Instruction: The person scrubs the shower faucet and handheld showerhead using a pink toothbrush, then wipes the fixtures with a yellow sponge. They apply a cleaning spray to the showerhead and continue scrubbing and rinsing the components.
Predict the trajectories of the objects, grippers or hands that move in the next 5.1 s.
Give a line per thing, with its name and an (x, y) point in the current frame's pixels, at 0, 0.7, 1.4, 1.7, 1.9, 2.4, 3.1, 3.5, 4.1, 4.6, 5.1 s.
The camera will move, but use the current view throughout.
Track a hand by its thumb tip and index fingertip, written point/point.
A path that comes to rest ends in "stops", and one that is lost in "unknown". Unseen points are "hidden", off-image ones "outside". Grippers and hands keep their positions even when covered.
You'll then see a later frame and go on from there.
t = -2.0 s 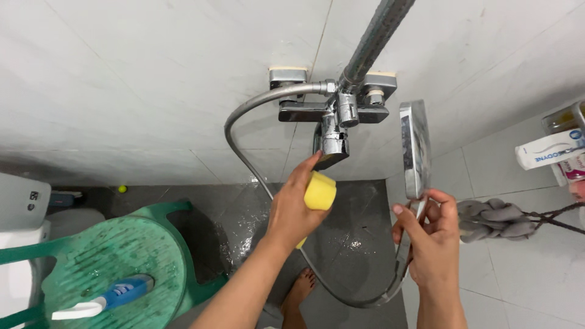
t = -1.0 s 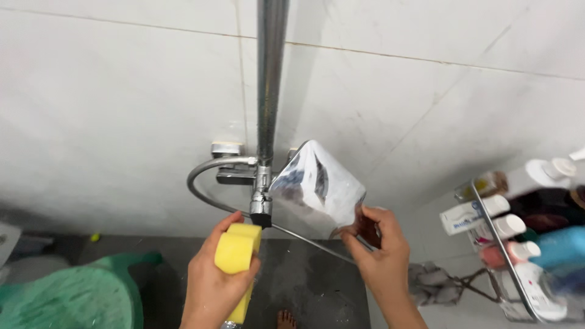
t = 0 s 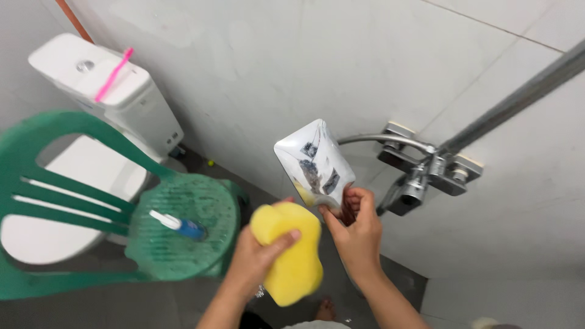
chrome handheld showerhead: (314, 164) (254, 150) (247, 187) (239, 199) (222, 190) (152, 169) (256, 111) (389, 130) (377, 148) (404, 156) (439, 179)
yellow sponge: (289, 253) (226, 217) (247, 222) (242, 226) (234, 218) (174, 197) (254, 169) (472, 213) (476, 162) (472, 162) (482, 163)
blue spray bottle with white trigger: (185, 228) (185, 228) (190, 217) (191, 220) (168, 196) (189, 132) (283, 233) (442, 292) (511, 228) (477, 219) (523, 242)
left hand: (296, 232)/(292, 203) (236, 192)/(259, 181) (251, 222)/(253, 210) (251, 227)/(249, 217) (238, 219)/(235, 208) (169, 182)/(171, 177) (262, 152)/(271, 135) (401, 184)/(405, 156) (383, 187)/(334, 143) (409, 198)/(394, 172) (438, 220)/(427, 200)
right hand: (323, 208)/(346, 193) (258, 204)/(266, 181) (202, 221)/(203, 204) (197, 226)/(195, 217) (174, 207)/(183, 188) (213, 135)/(216, 120) (288, 227)/(285, 211) (460, 273)/(475, 254) (482, 200)/(489, 186) (469, 202)/(475, 188) (554, 213)/(576, 197)

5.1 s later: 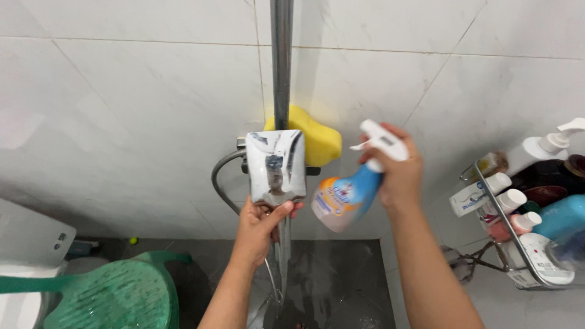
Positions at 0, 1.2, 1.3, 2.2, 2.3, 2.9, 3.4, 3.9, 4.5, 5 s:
chrome handheld showerhead: (276, 167) (197, 214) (191, 214) (208, 212) (218, 209) (186, 196) (187, 190) (188, 181) (191, 193) (173, 194)
blue spray bottle with white trigger: (355, 187) (261, 204) (255, 205) (267, 204) (266, 210) (262, 262) (266, 261) (261, 277) (281, 264) (309, 305)
left hand: (289, 204)/(279, 189) (234, 226)/(245, 214) (234, 226)/(245, 213) (249, 226)/(250, 218) (240, 223)/(253, 223) (149, 211)/(208, 184) (150, 207)/(204, 178) (152, 198)/(204, 169) (154, 208)/(205, 180) (135, 210)/(185, 176)
right hand: (369, 150)/(380, 128) (286, 154)/(272, 141) (279, 160)/(267, 143) (264, 164)/(267, 145) (258, 170)/(263, 145) (230, 223)/(236, 218) (239, 219)/(248, 215) (229, 241)/(239, 237) (248, 223)/(259, 215) (273, 275)/(282, 268)

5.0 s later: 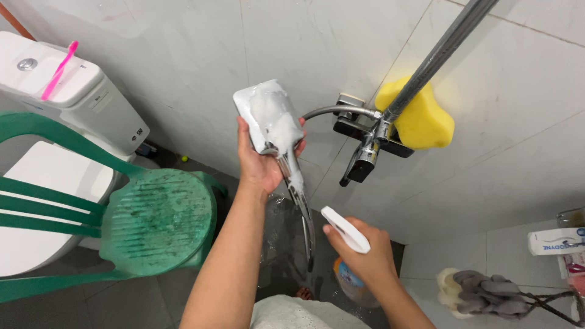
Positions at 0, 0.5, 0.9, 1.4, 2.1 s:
chrome handheld showerhead: (269, 118) (251, 128) (184, 135) (70, 194) (102, 168)
blue spray bottle with white trigger: (350, 270) (333, 219) (272, 167) (183, 203) (186, 202)
left hand: (235, 117)/(283, 107) (218, 128)/(266, 119) (153, 143)/(197, 124) (30, 215)/(73, 180) (65, 175)/(118, 159)
right hand: (327, 229)/(334, 227) (327, 181)/(344, 175) (268, 147)/(277, 135) (188, 200)/(190, 188) (183, 202)/(185, 190)

